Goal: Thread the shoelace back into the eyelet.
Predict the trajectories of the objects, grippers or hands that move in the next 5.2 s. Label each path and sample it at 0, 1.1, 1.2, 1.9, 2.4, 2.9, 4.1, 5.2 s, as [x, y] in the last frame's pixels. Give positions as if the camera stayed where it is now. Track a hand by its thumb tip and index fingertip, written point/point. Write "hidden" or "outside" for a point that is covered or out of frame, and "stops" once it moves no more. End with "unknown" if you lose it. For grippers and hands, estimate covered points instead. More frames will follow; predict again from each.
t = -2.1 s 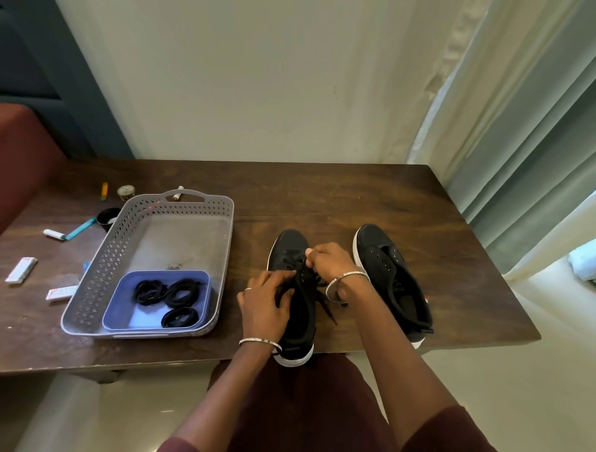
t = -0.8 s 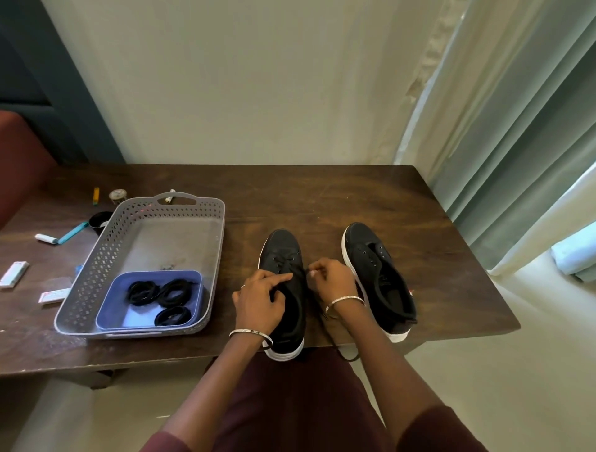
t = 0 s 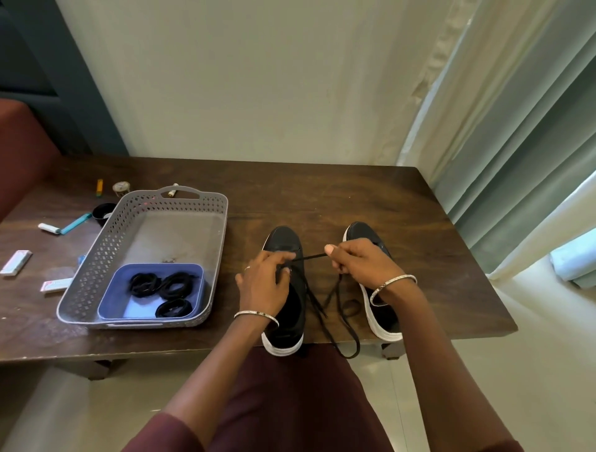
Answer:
black shoelace: [333, 284] [323, 271] [321, 236] [317, 267] [291, 251] [286, 259] [283, 263] [283, 238]
left hand: [287, 268]/[296, 255] [327, 241]/[324, 238] [310, 227]/[307, 231] [270, 267]/[272, 255] [276, 274]/[278, 268] [268, 268]/[273, 257] [277, 265]/[280, 265] [282, 208]/[286, 217]
right hand: [325, 245]/[333, 270] [330, 232]/[325, 257] [335, 232]/[330, 257] [329, 243]/[319, 250] [288, 251]/[289, 249] [288, 262]/[288, 271] [281, 270]/[284, 269] [290, 277]/[288, 269]

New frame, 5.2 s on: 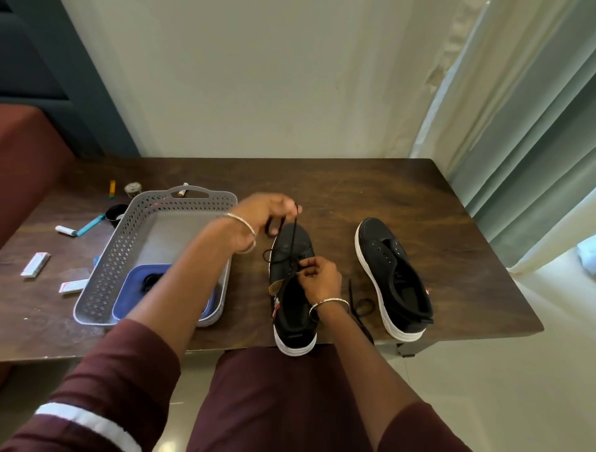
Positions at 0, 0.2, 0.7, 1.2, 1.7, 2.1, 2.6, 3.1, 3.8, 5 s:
black shoelace: [293, 238] [283, 233] [291, 256] [284, 262] [279, 267] [258, 269] [290, 264] stops
left hand: [291, 207]/[296, 216] [289, 188]/[286, 203] [290, 242]/[289, 250] [281, 256]/[276, 246] [284, 257]/[284, 265] [239, 265]/[237, 264] [282, 266]/[289, 259] [289, 261]/[286, 259] [286, 260]/[277, 267] [282, 267]/[285, 262]
right hand: [302, 276]/[300, 268] [302, 275]/[300, 268] [301, 279]/[300, 269] [284, 287]/[303, 265] [300, 287]/[306, 271] [300, 285]/[302, 266] [298, 284]/[302, 263] [313, 275]/[306, 267] [301, 258]/[300, 260] [300, 261]/[298, 263]

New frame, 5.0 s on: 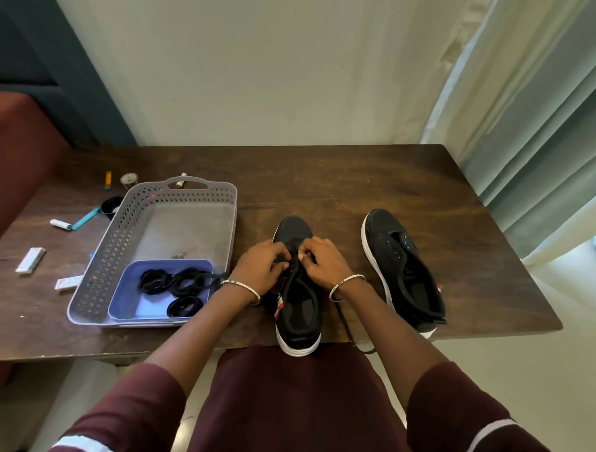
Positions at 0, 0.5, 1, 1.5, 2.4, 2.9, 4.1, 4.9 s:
black shoelace: [292, 259] [290, 260] [290, 261] [281, 252] [263, 258] [262, 283] [348, 296] [324, 282]
left hand: [284, 263]/[288, 257] [280, 262]/[283, 265] [276, 265]/[278, 273] [271, 238]/[274, 249] [239, 243]/[247, 261] [232, 301]/[241, 319] [266, 274]/[266, 281] [274, 256]/[288, 251]
right hand: [304, 256]/[302, 259] [297, 262]/[297, 259] [303, 259]/[299, 257] [287, 284]/[298, 251] [296, 287]/[291, 270] [324, 293]/[321, 297] [446, 314]/[437, 345] [348, 262]/[341, 269]

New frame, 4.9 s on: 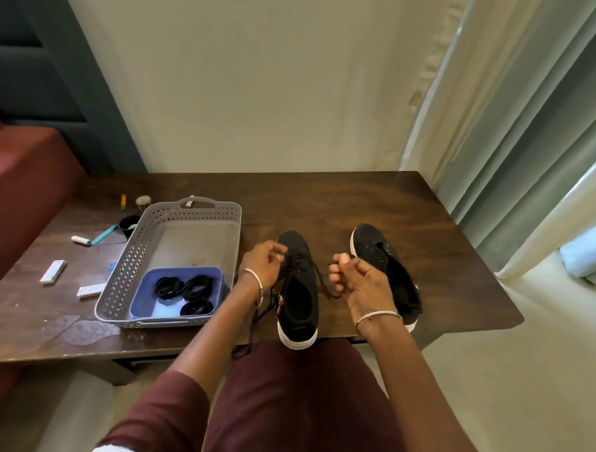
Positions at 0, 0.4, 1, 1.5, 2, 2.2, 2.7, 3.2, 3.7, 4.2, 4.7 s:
black shoelace: [319, 278] [306, 269] [292, 269] [290, 268] [278, 272] [277, 282] [286, 239] [269, 288] [269, 286] [266, 294] [266, 297]
left hand: [276, 260]/[288, 255] [290, 278]/[287, 266] [285, 275]/[286, 265] [288, 266]/[288, 270] [281, 232]/[283, 237] [287, 267]/[279, 272] [284, 191]/[286, 200] [286, 241]/[287, 244] [288, 232]/[278, 237] [283, 269]/[284, 263] [289, 263]/[288, 262]
right hand: [339, 257]/[334, 263] [307, 270]/[305, 271] [298, 265]/[300, 278] [293, 269]/[296, 277] [290, 277]/[292, 273] [289, 278]/[291, 272] [291, 278]/[292, 272] [290, 279]/[293, 272] [293, 292]/[303, 277] [307, 289]/[306, 265] [302, 270]/[298, 263]

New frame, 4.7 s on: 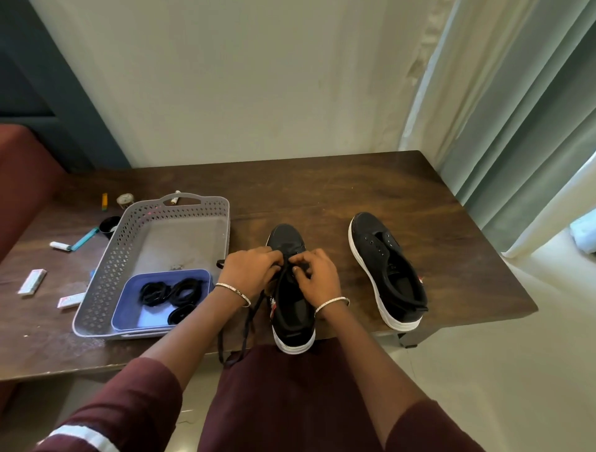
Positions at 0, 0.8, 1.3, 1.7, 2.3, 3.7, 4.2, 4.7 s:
black shoelace: [258, 300] [256, 303] [254, 307] [255, 305] [257, 294] [240, 301] [262, 277] [271, 265]
black sneaker with white sole: [290, 289] [289, 289] [286, 288] [287, 287] [286, 287] [285, 289] [284, 313] [284, 313]
left hand: [281, 263]/[280, 261] [277, 257]/[276, 275] [276, 261]/[274, 266] [279, 262]/[282, 269] [270, 250]/[274, 265] [254, 242]/[262, 245] [258, 256]/[269, 251] [220, 254]/[226, 256]
right hand: [296, 268]/[291, 261] [289, 264]/[291, 266] [282, 289]/[280, 270] [290, 290]/[287, 279] [291, 292]/[287, 276] [296, 287]/[295, 280] [281, 271]/[267, 288] [385, 266]/[376, 267]

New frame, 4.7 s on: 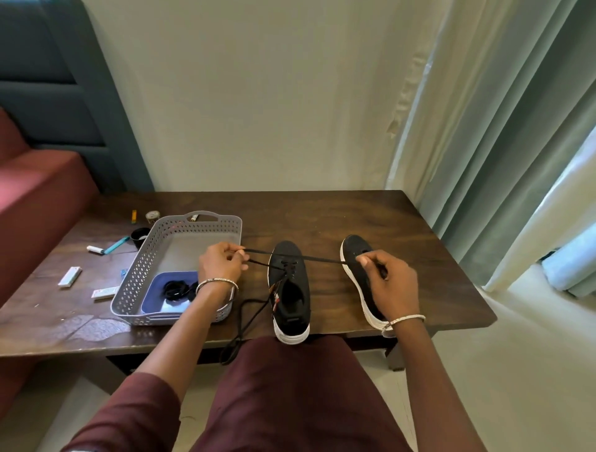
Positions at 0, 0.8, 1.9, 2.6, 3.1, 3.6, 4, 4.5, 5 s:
black shoelace: [279, 257] [299, 294] [260, 305] [282, 274] [247, 302] [248, 305] [298, 272] [241, 334] [242, 326]
black sneaker with white sole: [290, 292] [290, 292] [290, 289] [291, 286] [293, 286] [295, 286] [294, 288] [292, 281] [292, 279]
left hand: [240, 251]/[245, 251] [275, 244]/[282, 245] [282, 267]/[282, 268] [292, 262]/[287, 269] [293, 270]/[289, 275] [288, 267]/[289, 272] [293, 270]/[290, 270] [302, 282]/[284, 275] [299, 282]/[294, 277]
right hand: [364, 258]/[358, 260] [329, 267]/[321, 264] [297, 291]/[306, 276] [301, 277]/[298, 278] [302, 276]/[298, 274] [302, 274]/[297, 276] [299, 277]/[296, 278] [300, 274]/[301, 279] [311, 264]/[303, 269]

